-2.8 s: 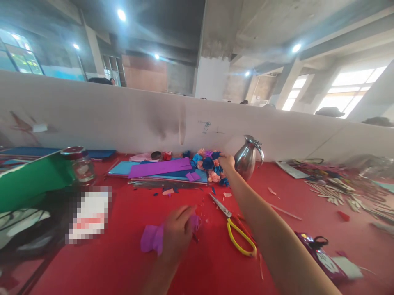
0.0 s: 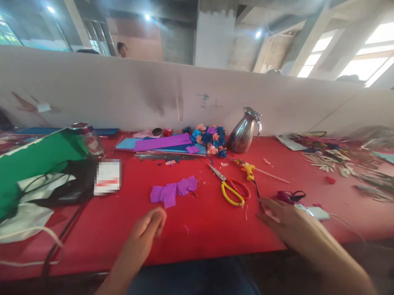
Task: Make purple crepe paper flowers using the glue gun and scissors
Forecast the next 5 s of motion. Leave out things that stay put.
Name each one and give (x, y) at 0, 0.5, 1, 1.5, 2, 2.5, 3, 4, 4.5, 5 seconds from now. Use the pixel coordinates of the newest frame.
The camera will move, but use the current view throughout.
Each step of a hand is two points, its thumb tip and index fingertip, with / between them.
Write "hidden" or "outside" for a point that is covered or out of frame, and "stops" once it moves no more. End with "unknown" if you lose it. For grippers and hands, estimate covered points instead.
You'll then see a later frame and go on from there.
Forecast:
pink paper scrap: (171, 162) (171, 162) (171, 162) (171, 162) (171, 162) (171, 162) (168, 163) (162, 164) hidden hidden
right hand: (252, 208)/(249, 198) (231, 215)/(223, 198) (210, 222)/(199, 220) (222, 216)/(213, 214) (221, 217)/(211, 215) (219, 217)/(211, 214) stops

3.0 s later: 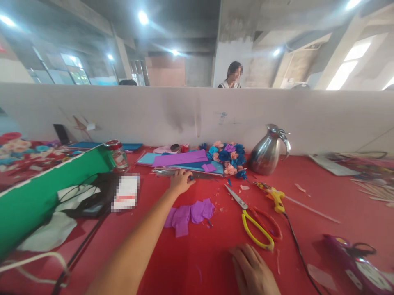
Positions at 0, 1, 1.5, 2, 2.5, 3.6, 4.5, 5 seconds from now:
left hand: (193, 182)/(191, 176) (180, 183)/(180, 184) (126, 235)/(123, 237) unknown
right hand: (239, 259)/(229, 252) (240, 259)/(229, 253) (239, 261)/(231, 254) (239, 262)/(230, 254) (240, 261)/(230, 253) (238, 263)/(231, 253) (236, 267)/(231, 255) (261, 230)/(255, 219)

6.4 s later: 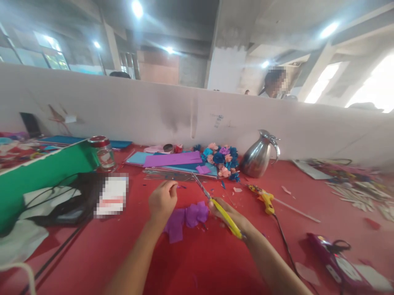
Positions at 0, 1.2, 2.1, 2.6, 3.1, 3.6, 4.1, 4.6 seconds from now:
thin wooden stick: (182, 185) (194, 193) (190, 195) (190, 196) (179, 187) stops
left hand: (174, 186)/(177, 185) (181, 197)/(183, 200) (179, 196)/(183, 199) (181, 198)/(184, 201) (175, 196)/(180, 199) (175, 197)/(180, 198) (187, 198)/(188, 203) (174, 186)/(176, 188)
right hand: (209, 204)/(210, 208) (206, 201)/(207, 218) (206, 198)/(209, 216) (204, 198)/(207, 216) (205, 197)/(211, 218) (210, 202)/(212, 224) (200, 200)/(203, 221) (200, 202)/(203, 220)

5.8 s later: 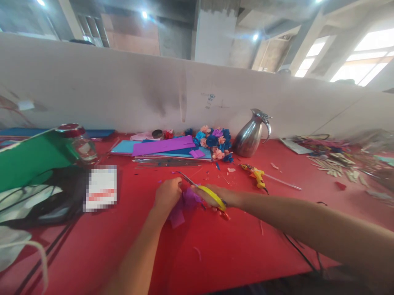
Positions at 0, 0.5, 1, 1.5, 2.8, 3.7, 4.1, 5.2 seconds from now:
yellow-handled scissors: (202, 190) (210, 186) (229, 185) (238, 185) stops
small purple crepe paper piece: hidden hidden hidden (198, 192) (203, 177) (201, 172) (214, 172) (212, 178)
thin wooden stick: hidden hidden (173, 172) hidden hidden hidden (205, 170) hidden
left hand: (178, 185)/(181, 189) (170, 178)/(171, 180) (168, 173)/(173, 172) (172, 215)/(180, 191) (185, 187)/(190, 187) (201, 170)/(196, 171) (208, 176)/(205, 167) (214, 182)/(210, 185)
right hand: (190, 187)/(199, 203) (202, 187)/(208, 196) (232, 190)/(232, 186) (208, 195)/(203, 193) (206, 176)/(205, 177) (215, 170)/(212, 171) (219, 173)/(218, 173) (213, 177)/(211, 177)

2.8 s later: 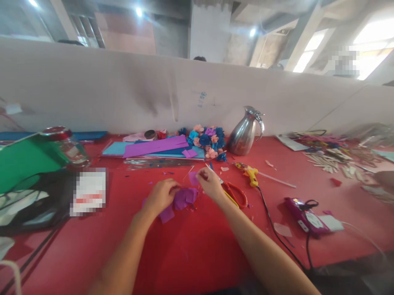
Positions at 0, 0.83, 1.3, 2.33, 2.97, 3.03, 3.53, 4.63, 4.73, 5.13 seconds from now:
small purple crepe paper piece: (194, 178) (190, 174) (204, 172) (201, 179) stops
left hand: (175, 188)/(181, 188) (189, 171)/(185, 172) (196, 178)/(195, 168) (202, 183)/(199, 186) (202, 182)/(198, 185) (202, 183)/(198, 184) (202, 183)/(200, 184) (202, 182)/(199, 184) stops
right hand: (197, 176)/(196, 178) (203, 171)/(201, 172) (208, 174)/(208, 174) (202, 178)/(200, 178) (202, 175)/(200, 177) stops

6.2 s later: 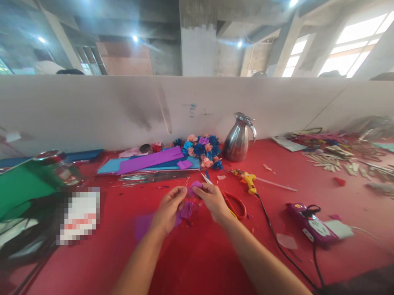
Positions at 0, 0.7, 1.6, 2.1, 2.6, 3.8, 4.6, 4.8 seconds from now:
yellow glue gun: (248, 179) (247, 178) (236, 219) (222, 220) (221, 220) (222, 223) (220, 218) (221, 218)
small purple crepe paper piece: (195, 188) (190, 192) (202, 218) (201, 220) (200, 219) (200, 219) (200, 214) (200, 213)
left hand: (190, 190)/(189, 194) (189, 194)/(185, 194) (197, 218)/(197, 222) (195, 219)/(197, 225) stops
right hand: (193, 187)/(192, 193) (248, 184)/(250, 182) (235, 228)/(235, 227) (225, 230)/(227, 226) (223, 230)/(225, 223) (224, 233)/(226, 232) (222, 227)/(224, 224) (223, 227)/(224, 223)

